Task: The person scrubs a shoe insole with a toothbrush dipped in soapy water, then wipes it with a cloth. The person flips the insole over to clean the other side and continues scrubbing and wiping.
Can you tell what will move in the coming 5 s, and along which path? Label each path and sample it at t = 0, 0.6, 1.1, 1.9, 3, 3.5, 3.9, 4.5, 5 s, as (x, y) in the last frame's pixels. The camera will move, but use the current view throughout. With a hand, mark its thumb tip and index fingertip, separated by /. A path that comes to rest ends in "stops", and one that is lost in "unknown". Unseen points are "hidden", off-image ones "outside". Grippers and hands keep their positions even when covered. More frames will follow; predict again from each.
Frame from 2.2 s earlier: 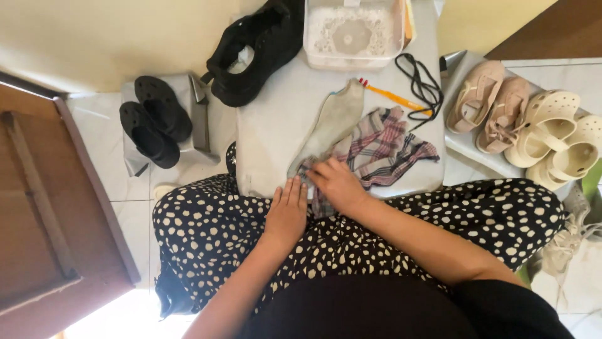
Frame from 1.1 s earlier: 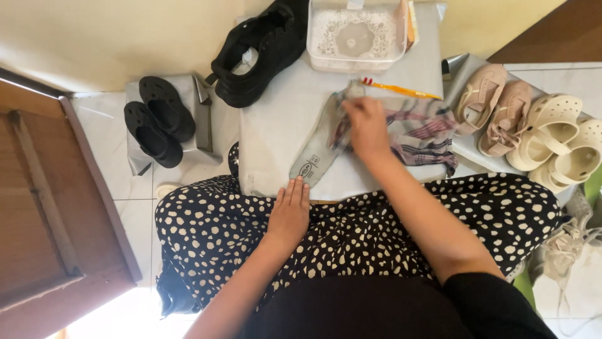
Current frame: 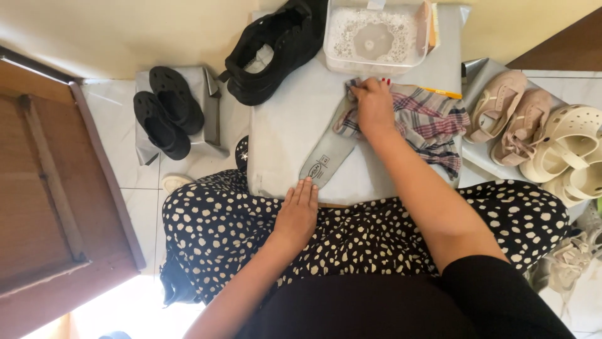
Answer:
grey and blue shoe insole: (337, 137) (337, 133) (333, 141) (324, 162) (325, 163) (321, 164) (322, 163) stops
plaid cloth: (412, 122) (393, 152) (417, 131) (420, 144) (419, 140) (397, 150) (404, 145) (407, 140) (422, 144)
left hand: (309, 209)/(315, 185) (308, 209)/(313, 187) (308, 219)/(303, 192) (334, 171)/(306, 138) (336, 172)/(305, 139) (327, 177)/(304, 138) (331, 174)/(304, 137) (335, 171)/(304, 138) (318, 164)/(302, 136)
right hand: (355, 92)/(349, 89) (328, 168)/(320, 160) (354, 121)/(349, 116) (356, 132)/(350, 121) (366, 118)/(360, 112) (329, 151)/(322, 150) (340, 138)/(328, 133) (349, 127)/(343, 124) (377, 135)/(369, 124)

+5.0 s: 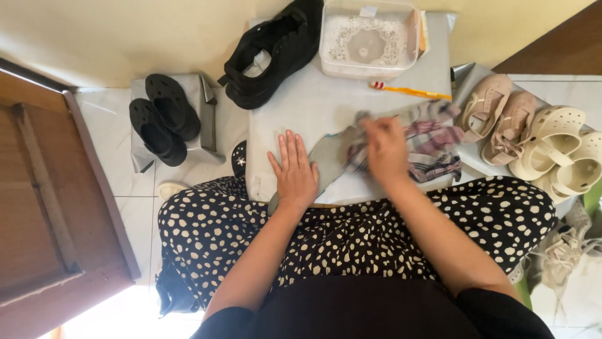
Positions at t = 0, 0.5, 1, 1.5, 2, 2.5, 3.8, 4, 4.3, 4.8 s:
grey and blue shoe insole: (322, 162) (319, 160) (314, 148) (315, 133) (316, 137) (315, 140) (314, 130) (312, 132) (313, 136) (316, 155)
plaid cloth: (414, 141) (400, 141) (421, 133) (419, 132) (378, 159) (395, 143) (370, 158) (375, 151) (390, 138) (390, 150)
left hand: (313, 163)/(298, 136) (314, 166)/(309, 138) (301, 171)/(302, 163) (282, 145)/(270, 121) (300, 200)/(297, 177) (299, 190)/(298, 172) (296, 191)/(292, 172) (297, 190)/(293, 173) (298, 193)/(291, 176) (330, 161)/(308, 131)
right hand: (370, 134)/(362, 123) (350, 135)/(344, 131) (408, 117)/(410, 110) (412, 118)/(412, 115) (305, 174)/(298, 170) (359, 126)/(349, 117) (300, 170)/(293, 167) (314, 144)/(308, 139) (339, 116)/(332, 110) (343, 150)/(333, 137)

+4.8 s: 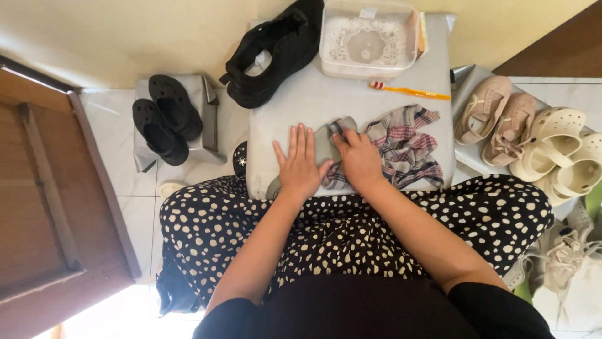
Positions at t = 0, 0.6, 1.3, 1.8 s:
plaid cloth: (390, 149) (389, 151) (404, 152) (401, 153)
left hand: (331, 160)/(309, 130) (327, 167)/(308, 131) (322, 152)/(296, 123) (385, 132)/(407, 127)
right hand: (343, 149)/(334, 136) (325, 162)/(319, 153) (363, 145)/(357, 133) (405, 125)/(405, 113)

